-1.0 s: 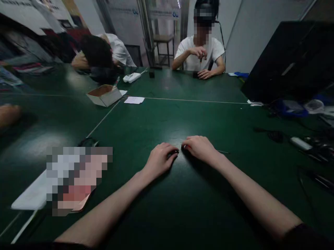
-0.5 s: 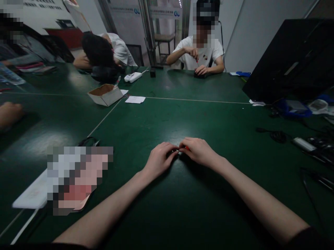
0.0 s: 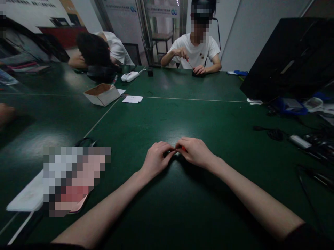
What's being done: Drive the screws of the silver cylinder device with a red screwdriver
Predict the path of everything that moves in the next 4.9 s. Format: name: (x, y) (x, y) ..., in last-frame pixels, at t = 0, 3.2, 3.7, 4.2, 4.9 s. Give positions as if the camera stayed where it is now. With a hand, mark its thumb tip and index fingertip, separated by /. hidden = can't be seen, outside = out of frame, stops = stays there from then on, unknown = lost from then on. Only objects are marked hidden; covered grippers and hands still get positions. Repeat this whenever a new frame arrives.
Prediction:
red and black screwdriver: (184, 149) hidden hidden (296, 180) (211, 167)
silver and black corded cylinder device: (322, 179) (322, 179) (291, 174) (275, 171) (185, 172)
left hand: (175, 151)/(174, 153) (180, 155)/(179, 155) (180, 155)/(179, 155) (179, 155)/(179, 154) (178, 166)/(180, 159)

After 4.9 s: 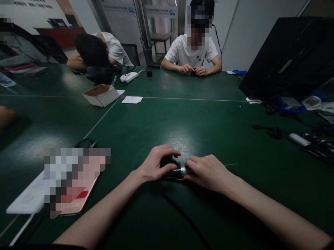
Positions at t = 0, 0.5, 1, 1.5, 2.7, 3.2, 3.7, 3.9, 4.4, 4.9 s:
red and black screwdriver: (211, 166) (199, 158) (192, 135) (189, 144) (183, 151) (180, 164) (181, 165) (181, 165) (184, 161) (184, 163)
silver and black corded cylinder device: (186, 172) (187, 169) (189, 169) (189, 169) (187, 173) (181, 173) (180, 172) (179, 172) (189, 170) (181, 170)
left hand: (179, 166)/(181, 159) (183, 180)/(184, 164) (182, 179)/(182, 167) (184, 176)/(186, 167) (186, 173)/(180, 172) (186, 171)/(186, 170) unknown
right hand: (186, 176)/(188, 169) (190, 165)/(186, 159) (177, 142)/(186, 125) (177, 155)/(179, 139) (173, 163)/(174, 147) (185, 171)/(174, 168) (180, 172)/(177, 172) (185, 169)/(178, 169) (184, 168)/(181, 164) (182, 166)/(187, 165)

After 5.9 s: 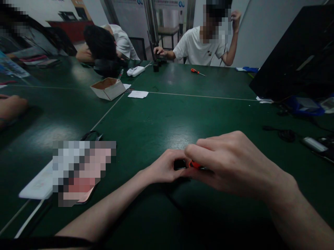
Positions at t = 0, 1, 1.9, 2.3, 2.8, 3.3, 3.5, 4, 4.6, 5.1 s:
red and black screwdriver: (195, 165) (193, 162) (194, 158) (194, 162) (195, 162) (193, 162) (195, 162) (194, 163) (195, 158) (197, 160)
silver and black corded cylinder device: (184, 167) (184, 166) (193, 168) (184, 166) (186, 167) (191, 170) (184, 166) (184, 166) (192, 169) (194, 169)
right hand: (188, 167)/(196, 165) (190, 163)/(194, 161) (195, 166)/(188, 159) (189, 163)/(194, 161) (192, 162)/(192, 163) (197, 165)/(194, 167) (188, 164)/(197, 164) (193, 164)/(196, 166) (195, 163)/(195, 162) (197, 168)/(195, 163)

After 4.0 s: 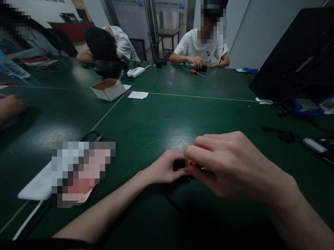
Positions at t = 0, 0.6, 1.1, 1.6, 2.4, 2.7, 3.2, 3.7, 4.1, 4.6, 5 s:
red and black screwdriver: (194, 164) (194, 159) (196, 161) (195, 164) (194, 162) (195, 162) (194, 161) (196, 160) (196, 159) (197, 158) (195, 161)
silver and black corded cylinder device: (184, 167) (192, 170) (193, 170) (187, 167) (191, 168) (191, 170) (193, 169) (188, 168) (191, 170) stops
right hand: (192, 165)/(195, 167) (194, 163)/(194, 163) (197, 168)/(195, 164) (188, 168)/(198, 166) (195, 168)/(197, 167) (195, 165)/(195, 167) (199, 169)/(195, 166) (192, 164)/(197, 162) (192, 161)/(197, 161) (194, 164)/(196, 162) (197, 170)/(197, 168)

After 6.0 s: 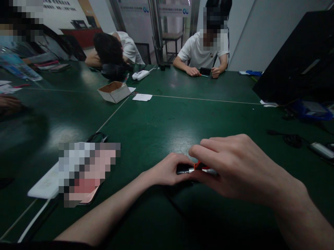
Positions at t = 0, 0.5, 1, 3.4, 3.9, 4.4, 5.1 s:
red and black screwdriver: (200, 166) (199, 168) (194, 167) hidden hidden (206, 172) (205, 169)
left hand: (197, 178)/(199, 172) (194, 178)/(199, 172) (195, 177)/(196, 175) (193, 179)/(197, 169) (193, 179)/(197, 170) (195, 179)/(196, 172) (190, 177)/(197, 170)

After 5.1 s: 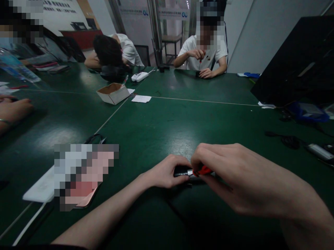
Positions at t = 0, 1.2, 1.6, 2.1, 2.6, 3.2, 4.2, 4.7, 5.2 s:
red and black screwdriver: (204, 171) (197, 167) (199, 168) (200, 163) (201, 163) (199, 168) (201, 170) (201, 168) (201, 167)
right hand: (208, 177)/(204, 179) (203, 172)/(198, 172) (207, 178)/(196, 174) (204, 173)/(198, 167) (199, 170)/(198, 162) (196, 173)/(201, 170) (205, 182)/(203, 177) (197, 172)/(204, 171) (199, 171)/(204, 171)

